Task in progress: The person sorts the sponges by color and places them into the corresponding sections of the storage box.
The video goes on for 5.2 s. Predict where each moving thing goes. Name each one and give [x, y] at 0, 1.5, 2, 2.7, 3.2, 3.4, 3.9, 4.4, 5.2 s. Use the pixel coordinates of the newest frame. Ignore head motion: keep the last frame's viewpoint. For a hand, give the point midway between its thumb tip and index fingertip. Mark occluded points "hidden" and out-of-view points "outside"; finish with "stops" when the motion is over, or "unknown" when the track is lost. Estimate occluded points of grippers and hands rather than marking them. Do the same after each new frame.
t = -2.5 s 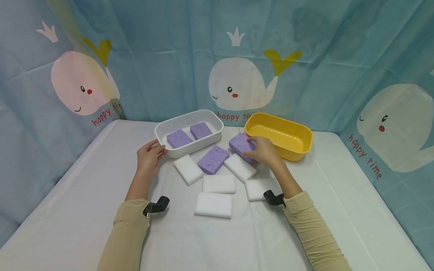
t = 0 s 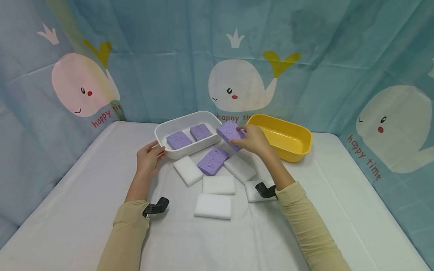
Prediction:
purple sponge: [231, 134] [207, 118] [202, 118] [200, 116] [200, 127] stops
right hand: [230, 135] [204, 121] [200, 121] [197, 121] [196, 120] [195, 120] [197, 122] [198, 126] [203, 139]

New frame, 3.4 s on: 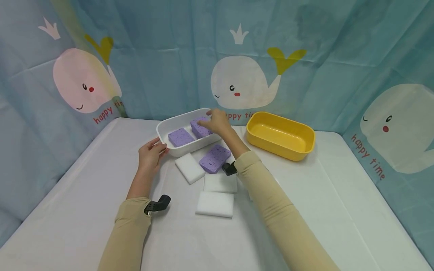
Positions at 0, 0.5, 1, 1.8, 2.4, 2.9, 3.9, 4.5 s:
right hand: [197, 118] [199, 119] [200, 124] [205, 136] [207, 139] [209, 139] [208, 158] [212, 159]

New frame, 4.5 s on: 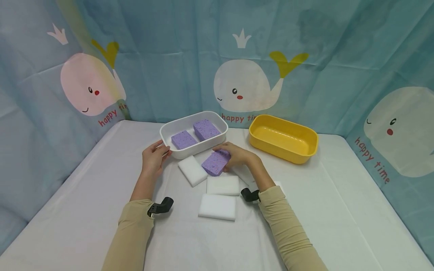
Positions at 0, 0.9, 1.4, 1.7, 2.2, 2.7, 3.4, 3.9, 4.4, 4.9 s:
purple sponge: [216, 162] [217, 159] [218, 155] [219, 152] [218, 146] [217, 142] [206, 135] [196, 132] [188, 129] [181, 127]
right hand: [214, 161] [215, 157] [218, 154] [220, 151] [217, 147] [216, 144] [205, 138] [195, 134] [187, 133] [179, 134]

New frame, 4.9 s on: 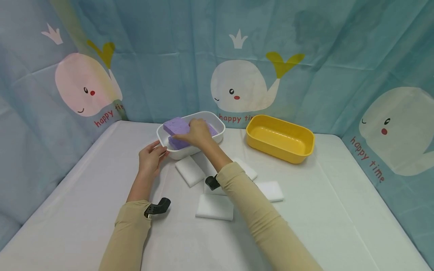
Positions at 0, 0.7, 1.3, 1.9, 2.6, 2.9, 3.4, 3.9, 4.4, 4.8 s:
purple sponge: [178, 127] [177, 129] [175, 139] [179, 139] stops
right hand: [176, 134] [175, 134] [174, 131] [173, 129] [182, 133] [184, 134] [189, 139] [194, 146] [201, 151] [211, 153]

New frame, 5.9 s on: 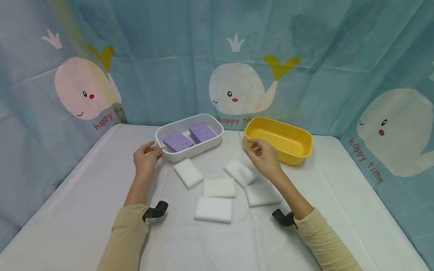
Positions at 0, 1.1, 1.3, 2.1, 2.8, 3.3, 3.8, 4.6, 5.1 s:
white sponge: [189, 173] [189, 173] [189, 173] [189, 173] [190, 175] [190, 175] [189, 174] [195, 165] [200, 157]
left hand: [151, 144] [166, 148] [170, 152] [179, 167] [178, 172] [179, 174] [178, 174] [185, 168] [190, 162]
right hand: [242, 146] [273, 138] [279, 136] [304, 137] [308, 144] stops

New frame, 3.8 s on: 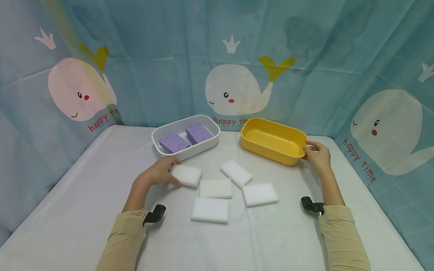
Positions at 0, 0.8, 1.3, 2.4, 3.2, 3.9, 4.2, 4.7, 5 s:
white sponge: [186, 175] [191, 166] [197, 158] [224, 142] [244, 135] [255, 127] [256, 128] [259, 127] [258, 136]
left hand: [175, 175] [181, 169] [186, 163] [215, 152] [234, 141] [248, 132] [249, 131] [253, 133] [252, 135]

